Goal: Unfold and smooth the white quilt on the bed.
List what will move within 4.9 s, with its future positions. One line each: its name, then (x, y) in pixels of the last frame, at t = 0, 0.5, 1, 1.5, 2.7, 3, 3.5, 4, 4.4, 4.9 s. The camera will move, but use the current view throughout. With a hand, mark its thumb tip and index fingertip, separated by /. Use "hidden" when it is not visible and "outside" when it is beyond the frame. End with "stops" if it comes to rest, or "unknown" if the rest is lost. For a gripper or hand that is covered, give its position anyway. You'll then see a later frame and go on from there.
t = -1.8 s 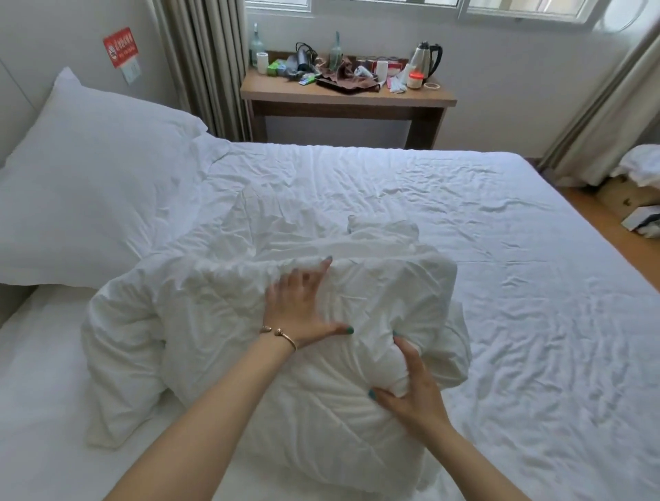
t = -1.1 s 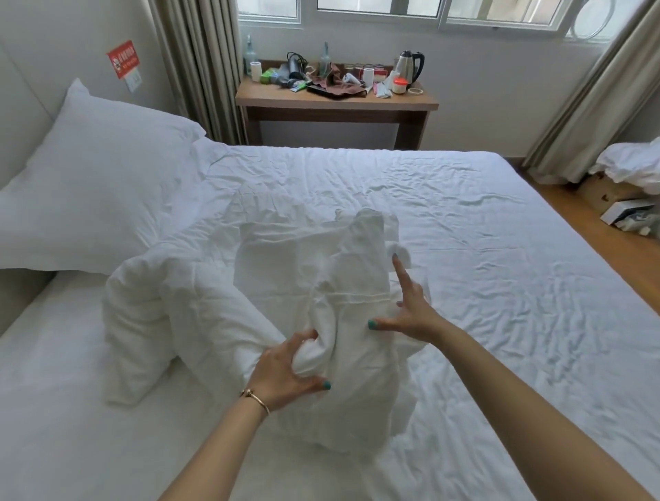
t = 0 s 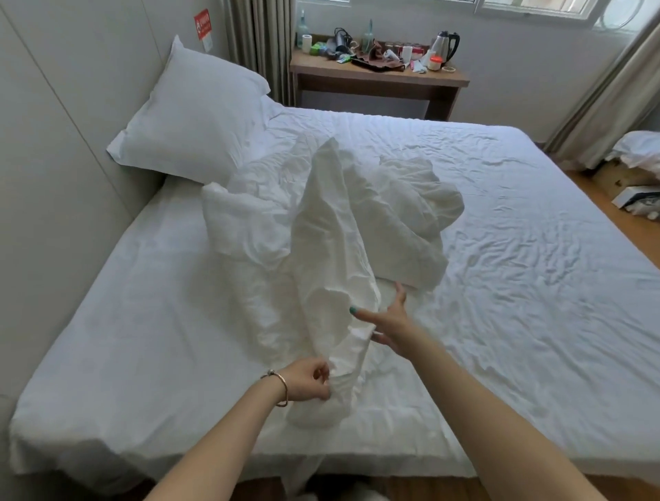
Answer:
white quilt: (325, 248) (325, 249) (346, 219) (347, 222) (391, 291) (446, 304) (478, 319) stops
left hand: (327, 397)/(327, 385) (300, 315)/(279, 306) (352, 218)/(341, 212) (344, 215)/(300, 196) (607, 375)/(570, 345) outside outside outside outside (606, 318)/(580, 283)
right hand: (350, 317)/(389, 282) (327, 358)/(319, 332) (379, 239)/(380, 227) (386, 212)/(377, 174) outside/(634, 346) outside outside outside outside outside

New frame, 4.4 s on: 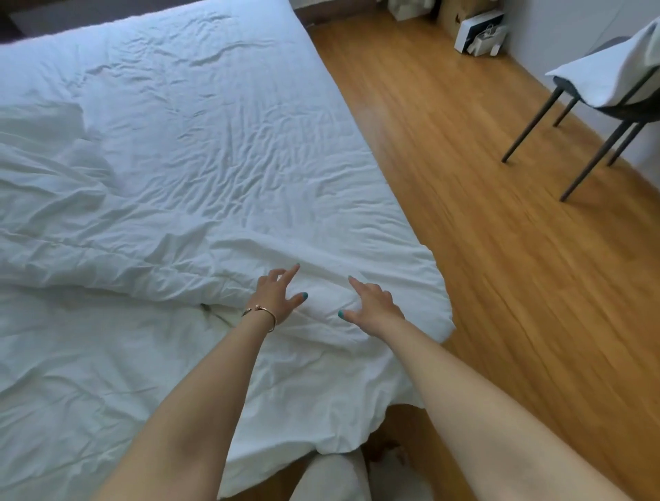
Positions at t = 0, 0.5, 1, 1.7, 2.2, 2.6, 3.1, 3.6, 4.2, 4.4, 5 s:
white quilt: (134, 310) (134, 310) (296, 256) (240, 269) (93, 254) (93, 254) (93, 254) (93, 254) (93, 254) (93, 254) (33, 260)
left hand: (304, 293)/(297, 264) (225, 265)/(218, 223) (371, 140)/(360, 114) (379, 332)/(376, 312) (265, 488)/(252, 465) outside outside outside outside outside outside
right hand: (341, 310)/(352, 275) (300, 293)/(318, 245) (420, 237)/(452, 213) (409, 307)/(419, 282) (282, 472)/(297, 444) outside outside/(76, 469) outside outside outside outside

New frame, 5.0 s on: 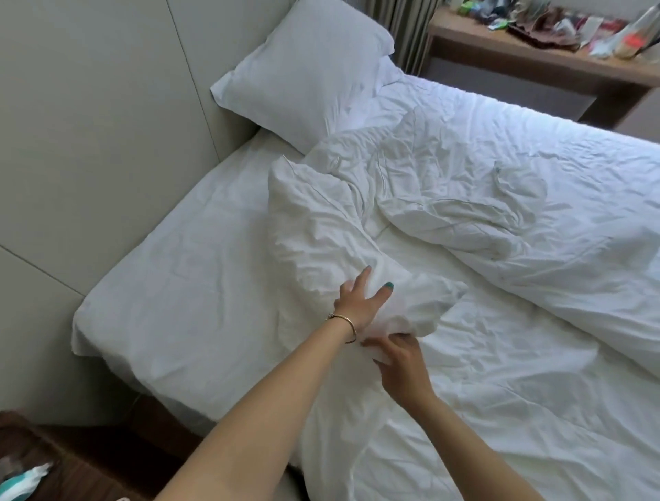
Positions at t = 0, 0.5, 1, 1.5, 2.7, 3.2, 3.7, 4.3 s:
white quilt: (454, 284) (460, 297) (455, 302) (355, 269) (338, 285) (383, 296) (415, 301) (415, 301)
left hand: (394, 288)/(370, 268) (349, 371)/(339, 335) (310, 318)/(316, 280) (160, 301)/(166, 269) (178, 309)/(168, 298) (304, 446)/(306, 400) outside outside
right hand: (378, 363)/(362, 343) (370, 333)/(415, 311) (331, 323)/(328, 306) (231, 253)/(198, 226) (186, 284)/(186, 268) (321, 415)/(323, 385) outside outside

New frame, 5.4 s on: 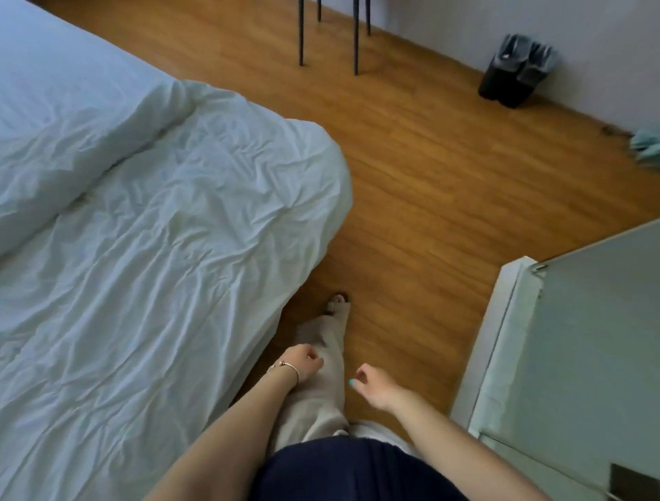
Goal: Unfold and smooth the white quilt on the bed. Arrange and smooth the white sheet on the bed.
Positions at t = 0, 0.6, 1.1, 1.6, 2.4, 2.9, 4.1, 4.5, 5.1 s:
white quilt: (134, 258) (134, 258) (134, 258) (134, 258) (134, 258) (134, 258) outside outside outside
left hand: (323, 359)/(318, 359) (392, 185)/(383, 191) (373, 59)/(360, 71) (250, 11)/(247, 28) outside/(89, 23) outside (17, 53)/outside (31, 9)/(7, 29) outside
right hand: (350, 380)/(356, 373) (413, 190)/(414, 194) (376, 63)/(378, 69) (270, 4)/(274, 12) outside outside outside outside outside

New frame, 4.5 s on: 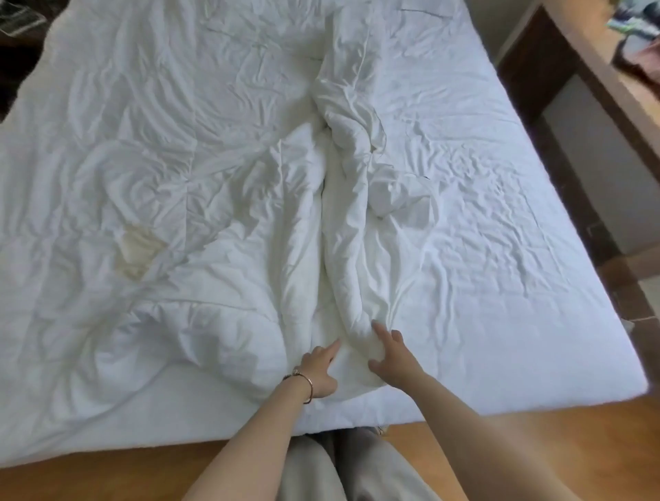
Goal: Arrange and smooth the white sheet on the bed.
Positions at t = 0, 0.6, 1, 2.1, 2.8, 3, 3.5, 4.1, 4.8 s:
white quilt: (227, 196) (293, 187) (293, 211) (569, 235) (297, 200) (297, 200) (297, 200) (245, 214) (243, 219)
left hand: (330, 382)/(341, 338) (421, 254)/(402, 228) (417, 290)/(393, 255) (637, 364)/(605, 323) (535, 367)/(515, 340) (453, 366)/(437, 340) (263, 437)/(260, 394) (136, 411)/(147, 383) (115, 490)/(127, 454)
right hand: (372, 362)/(375, 322) (411, 218)/(434, 185) (412, 236)/(421, 219) outside (586, 363)/(573, 335) (492, 372)/(475, 344) (328, 417)/(313, 381) (207, 412)/(199, 372) outside/(196, 454)

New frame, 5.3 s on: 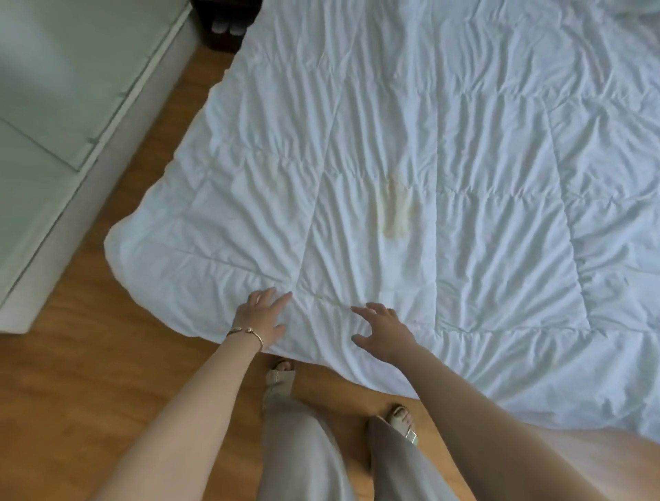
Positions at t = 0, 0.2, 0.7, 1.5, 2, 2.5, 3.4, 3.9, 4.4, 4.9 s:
white quilt: (443, 155) (443, 155) (309, 182) (559, 193) (559, 193) (559, 193) outside outside outside outside
left hand: (285, 322)/(288, 291) (229, 303)/(237, 269) (192, 286)/(190, 288) (468, 436)/(462, 423) outside outside outside outside outside outside
right hand: (354, 336)/(353, 306) (271, 317)/(276, 280) (253, 309)/(242, 307) (505, 465)/(522, 449) outside outside outside outside outside outside

